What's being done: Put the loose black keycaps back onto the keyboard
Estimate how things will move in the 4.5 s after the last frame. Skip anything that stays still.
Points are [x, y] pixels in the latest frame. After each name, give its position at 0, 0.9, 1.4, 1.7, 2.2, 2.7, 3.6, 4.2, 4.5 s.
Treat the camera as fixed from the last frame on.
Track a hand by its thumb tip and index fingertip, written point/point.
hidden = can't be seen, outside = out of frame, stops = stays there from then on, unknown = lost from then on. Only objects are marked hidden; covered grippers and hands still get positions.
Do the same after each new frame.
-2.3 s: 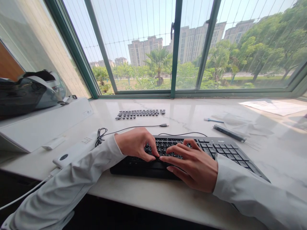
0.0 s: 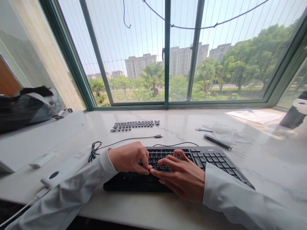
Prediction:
left hand: [149, 175]/[150, 175] [147, 173]/[152, 171] [147, 171]/[154, 172] [146, 172]/[152, 173] [147, 172]/[152, 173] [150, 174]/[153, 172] [141, 143]/[141, 141] [130, 131]/[130, 128] [131, 131]/[131, 129]
right hand: [161, 181]/[152, 173] [161, 181]/[150, 171] [162, 179]/[151, 172] [162, 180]/[152, 172] [162, 179]/[153, 174] [162, 179]/[153, 174] [160, 181]/[149, 173] [158, 198]/[146, 170] [160, 189]/[149, 165]

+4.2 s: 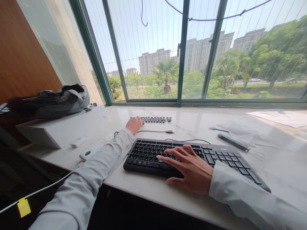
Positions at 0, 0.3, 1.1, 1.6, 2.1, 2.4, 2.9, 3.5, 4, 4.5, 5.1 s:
left hand: [143, 125]/[144, 122] [144, 124]/[144, 123] [156, 156]/[158, 152] [157, 156]/[159, 153] [158, 155]/[160, 154] [158, 156]/[160, 155] [158, 156]/[160, 154] [158, 157]/[161, 153] [147, 129]/[145, 131] [139, 121]/[139, 121] [144, 123]/[144, 121]
right hand: [168, 182]/[158, 158] [170, 175]/[161, 154] [169, 168]/[161, 155] [169, 168]/[161, 155] [165, 166]/[158, 154] [165, 167]/[159, 156] [164, 165]/[159, 155] [161, 162]/[161, 159] [179, 171]/[173, 136] [180, 170]/[171, 139] [173, 153]/[168, 144]

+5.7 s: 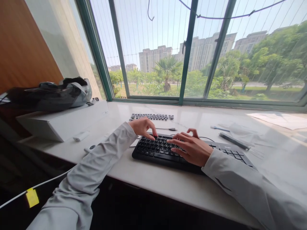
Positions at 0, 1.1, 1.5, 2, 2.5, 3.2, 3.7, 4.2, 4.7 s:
black keycap: [156, 137] [159, 150] stops
left hand: [155, 141]/[157, 137] [158, 152]/[157, 148] [159, 152]/[158, 148] [158, 152]/[158, 148] stops
right hand: [173, 148]/[168, 143] [165, 151]/[164, 152] stops

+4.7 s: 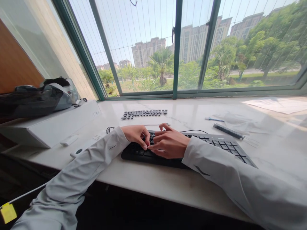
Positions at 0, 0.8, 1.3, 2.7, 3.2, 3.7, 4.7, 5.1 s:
black keycap: hidden hidden hidden hidden hidden hidden [141, 117] [142, 127]
left hand: [147, 151]/[148, 147] [147, 150]/[148, 147] [145, 150]/[148, 147] [148, 151]/[149, 147] [149, 151]/[149, 147] [129, 118]/[130, 115] [141, 119]/[142, 116] [142, 129]/[145, 127]

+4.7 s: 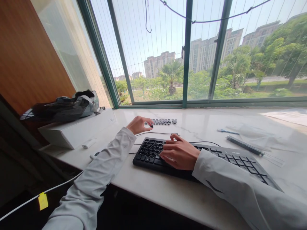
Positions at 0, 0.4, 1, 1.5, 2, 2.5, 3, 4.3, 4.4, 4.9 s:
black keycap: [152, 126] [153, 135] [152, 149] [154, 152] [159, 146] stops
left hand: [152, 128]/[153, 125] [153, 137]/[156, 135] [150, 152]/[154, 148] [152, 155]/[156, 151] [158, 149]/[159, 143] [158, 147]/[164, 142] [160, 147]/[161, 142] [160, 149]/[159, 143] [160, 150]/[159, 142] [162, 155]/[157, 144]
right hand: [163, 156]/[164, 158] [163, 154]/[164, 156] [163, 155]/[165, 157] [163, 156]/[164, 158] [160, 146]/[162, 150] [160, 148]/[161, 149] [161, 145]/[161, 149] [161, 147]/[159, 148] [161, 146]/[160, 149] [161, 144]/[161, 154]

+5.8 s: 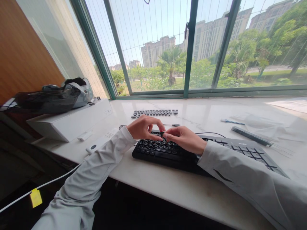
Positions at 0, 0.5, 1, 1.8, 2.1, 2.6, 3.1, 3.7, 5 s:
black keycap: [162, 135] [153, 145] [155, 148] [155, 149] [154, 149] [152, 153] stops
left hand: [162, 139]/[164, 132] [152, 147]/[154, 143] [153, 150]/[155, 146] [154, 151]/[155, 147] [154, 149]/[154, 145] [142, 120]/[141, 118] [135, 119]/[137, 116] [138, 120]/[138, 117] [146, 148]/[152, 145]
right hand: [162, 136]/[166, 143] [162, 136]/[165, 143] [161, 142]/[162, 146] [161, 153]/[158, 154] [161, 151]/[157, 152] [159, 153]/[153, 149] [158, 152]/[153, 147] [160, 153]/[156, 149] [160, 151]/[156, 148]

